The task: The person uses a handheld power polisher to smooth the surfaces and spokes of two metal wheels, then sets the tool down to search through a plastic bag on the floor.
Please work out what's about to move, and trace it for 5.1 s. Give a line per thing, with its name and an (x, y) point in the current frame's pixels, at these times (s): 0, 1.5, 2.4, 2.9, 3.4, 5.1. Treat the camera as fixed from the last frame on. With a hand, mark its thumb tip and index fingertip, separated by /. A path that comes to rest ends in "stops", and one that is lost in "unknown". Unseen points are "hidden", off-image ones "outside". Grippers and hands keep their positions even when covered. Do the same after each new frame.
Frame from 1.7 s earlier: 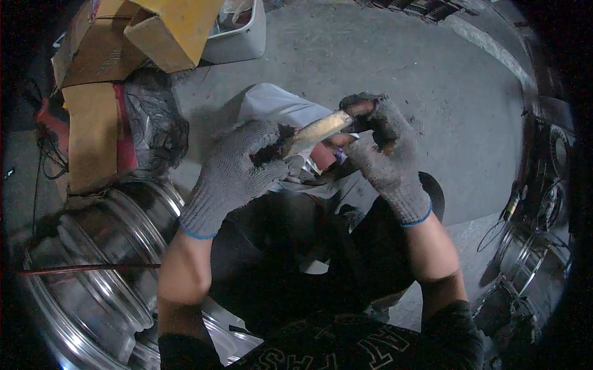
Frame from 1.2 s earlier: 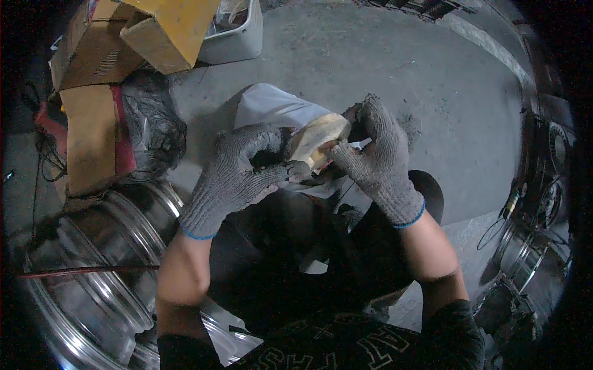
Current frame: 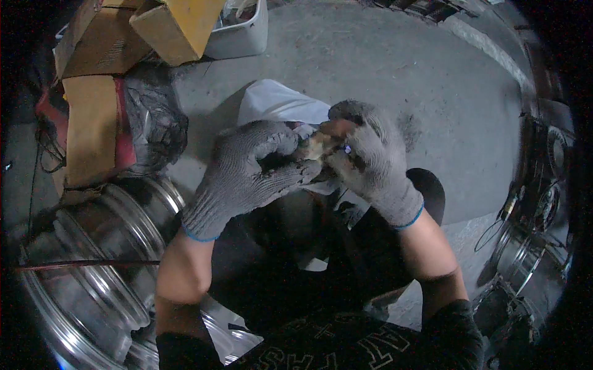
tan felt polishing disc: (319, 146) (373, 92) hidden hidden hidden hidden
white plastic bag of abrasives: (285, 118) (284, 144) (284, 132) (284, 141) (279, 143) (281, 154)
left hand: (309, 168)/(288, 149) (242, 103)/(241, 91) (224, 81)/(208, 73) (252, 150)/(261, 137) (309, 125)/(304, 102) (259, 139)/(255, 117)
right hand: (333, 148)/(336, 133) (386, 94)/(385, 90) (339, 103)/(339, 104) (351, 97)/(353, 94) (339, 95)/(340, 85) (348, 107)/(353, 92)

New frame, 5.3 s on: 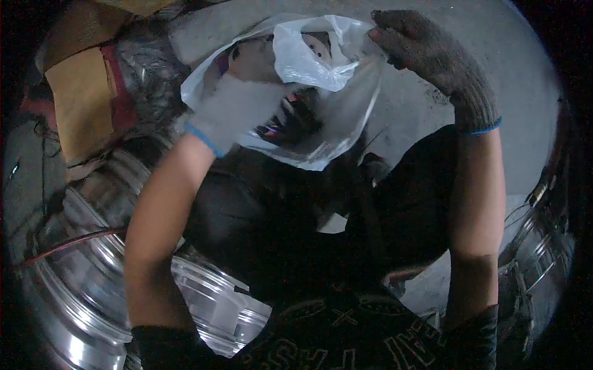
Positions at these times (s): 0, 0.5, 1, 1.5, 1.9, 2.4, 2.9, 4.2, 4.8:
white plastic bag of abrasives: (292, 92) (288, 89) (286, 82) (284, 81) (288, 82) (282, 86) (291, 88) (292, 75) (292, 83)
grinding disc with red and green label: (283, 118) (287, 105) (273, 93) (265, 96) (253, 66) (242, 49) hidden hidden hidden
red-brown sandpaper piece: hidden hidden hidden hidden hidden hidden hidden (297, 64) (263, 49)
left hand: (294, 95)/(293, 58) (280, 93)/(282, 80) (265, 73)/(261, 54) (263, 84)/(258, 65) (236, 78)/(244, 57) (261, 60)/(258, 38) (278, 104)/(281, 66) (252, 78)/(278, 59) (241, 42)/(247, 10)
right hand: (373, 34)/(383, 19) (372, 29)/(380, 32) (376, 15)/(383, 27) (374, 19)/(383, 30) (377, 18)/(383, 32) (372, 19)/(378, 33) (377, 40)/(382, 26) (383, 18)/(395, 27) (386, 23)/(395, 16)

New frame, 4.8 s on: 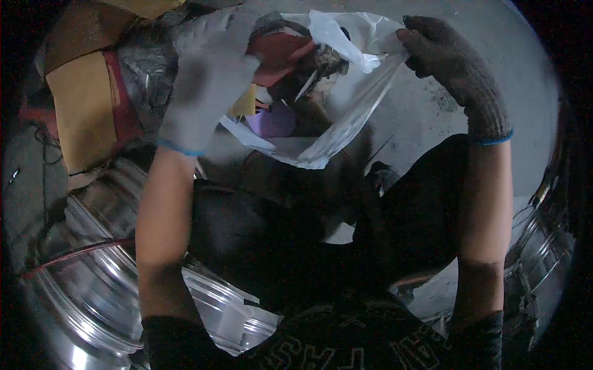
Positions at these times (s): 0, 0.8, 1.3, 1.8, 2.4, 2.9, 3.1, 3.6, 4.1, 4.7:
white plastic bag of abrasives: (306, 91) (306, 93) (305, 90) (302, 81) (307, 92) (307, 90) (309, 94) (301, 95) (302, 104) (299, 89)
red-brown sandpaper piece: (278, 55) (265, 60) (265, 60) (265, 60) (265, 60) (265, 60) (265, 60) (265, 60) (265, 60) (248, 108)
left hand: (256, 47)/(262, 14) (265, 98)/(262, 95) (315, 122)/(319, 119) (274, 120)/(274, 114) (282, 139)/(278, 134) (295, 118)/(291, 116) (281, 120)/(283, 113) (260, 159)/(267, 144) (273, 181)/(277, 163) (320, 111)/(320, 96)
right hand: (401, 32)/(408, 24) (394, 56)/(399, 38) (395, 58)/(398, 40) (400, 64)/(395, 46) (414, 73)/(418, 61) (405, 61)/(404, 42) (400, 74)/(410, 72) (405, 82)/(397, 59) (399, 59)/(403, 47) (398, 39)/(403, 44)

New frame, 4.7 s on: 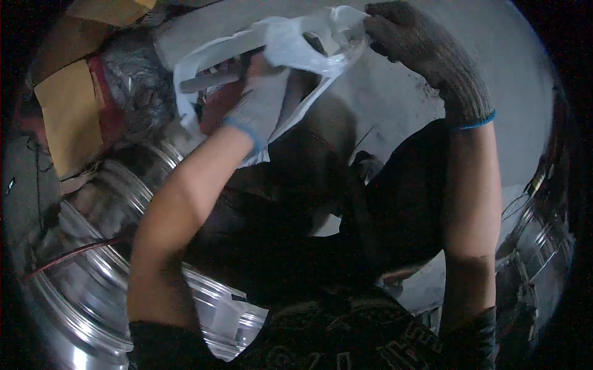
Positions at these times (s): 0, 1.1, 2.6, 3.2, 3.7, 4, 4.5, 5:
white plastic bag of abrasives: (269, 81) (272, 88) (284, 100) (270, 104) (283, 101) (295, 87) (289, 82) (261, 52)
grey polishing disc with white hub: hidden hidden hidden hidden hidden (299, 67) (294, 107) (281, 41)
red-brown sandpaper piece: (222, 104) hidden (257, 129) (257, 129) (257, 129) (257, 129) hidden hidden
left hand: (297, 102)/(298, 87) (269, 117)/(270, 99) (293, 42)/(299, 16) (253, 57)/(251, 47) (283, 35)/(283, 26) (262, 81)/(269, 69) (240, 125)/(236, 111) (257, 96)/(219, 58)
right hand: (370, 22)/(378, 28) (373, 18)/(384, 34) outside outside outside outside outside outside

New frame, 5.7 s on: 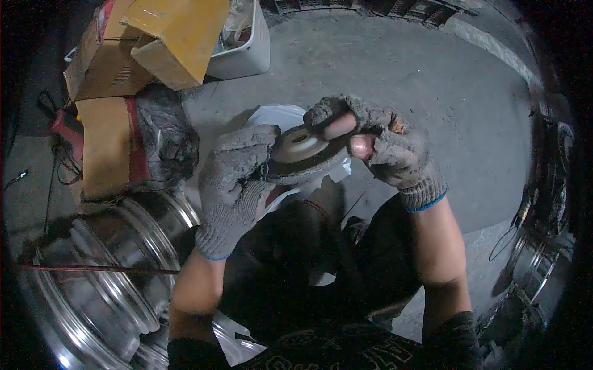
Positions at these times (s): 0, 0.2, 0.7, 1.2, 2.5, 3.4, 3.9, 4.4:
white plastic bag of abrasives: (292, 153) (292, 153) (292, 153) hidden (289, 152) (300, 165) (295, 163) (292, 164)
grey polishing disc with white hub: (306, 150) (306, 147) (295, 129) (307, 135) hidden hidden hidden hidden
grinding disc with red and green label: hidden hidden hidden hidden (300, 168) (309, 157) (314, 151) (314, 151)
left hand: (278, 173)/(265, 145) (279, 170)/(265, 141) (262, 147)/(251, 114) (275, 155)/(270, 136) (294, 161)/(294, 147) (300, 173)/(299, 166) (298, 184)/(292, 181) (291, 173)/(289, 159)
right hand: (356, 150)/(325, 135) (353, 141)/(326, 128) (342, 107)/(324, 107) (348, 109)/(332, 92) (326, 96)/(316, 92) (342, 103)/(341, 104) (344, 99)/(343, 88) (336, 93)/(334, 83)

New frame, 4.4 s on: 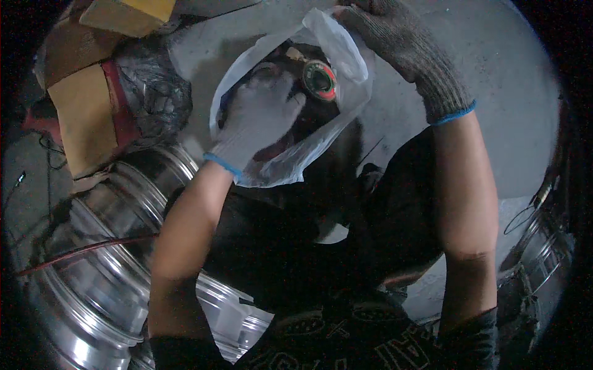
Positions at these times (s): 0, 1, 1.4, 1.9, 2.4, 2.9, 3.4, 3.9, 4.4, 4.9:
tan felt polishing disc: hidden (349, 59) (349, 59) (349, 59) (295, 64) (257, 33) (150, 97) hidden hidden hidden
white plastic bag of abrasives: (292, 102) (239, 84) (191, 76) (191, 76) (191, 76) (191, 76) (191, 76) (191, 76) (191, 76) hidden
left hand: (293, 113)/(290, 96) (150, 107)/(142, 99) (120, 112)/(108, 110) (232, 78)/(222, 61) (277, 104)/(264, 84) (285, 131)/(271, 116) (265, 229)/(276, 211) (328, 266)/(336, 249) (452, 231)/(434, 223) (538, 200)/(533, 185)
right hand: (344, 11)/(340, 1) (295, 18)/(285, 18) (347, 16)/(352, 11) (350, 63)/(373, 66) (307, 61)/(313, 62) (278, 44)/(280, 37) (198, 117)/(182, 105) (414, 351)/(434, 327) (504, 327)/(499, 322) (504, 303)/(500, 301)

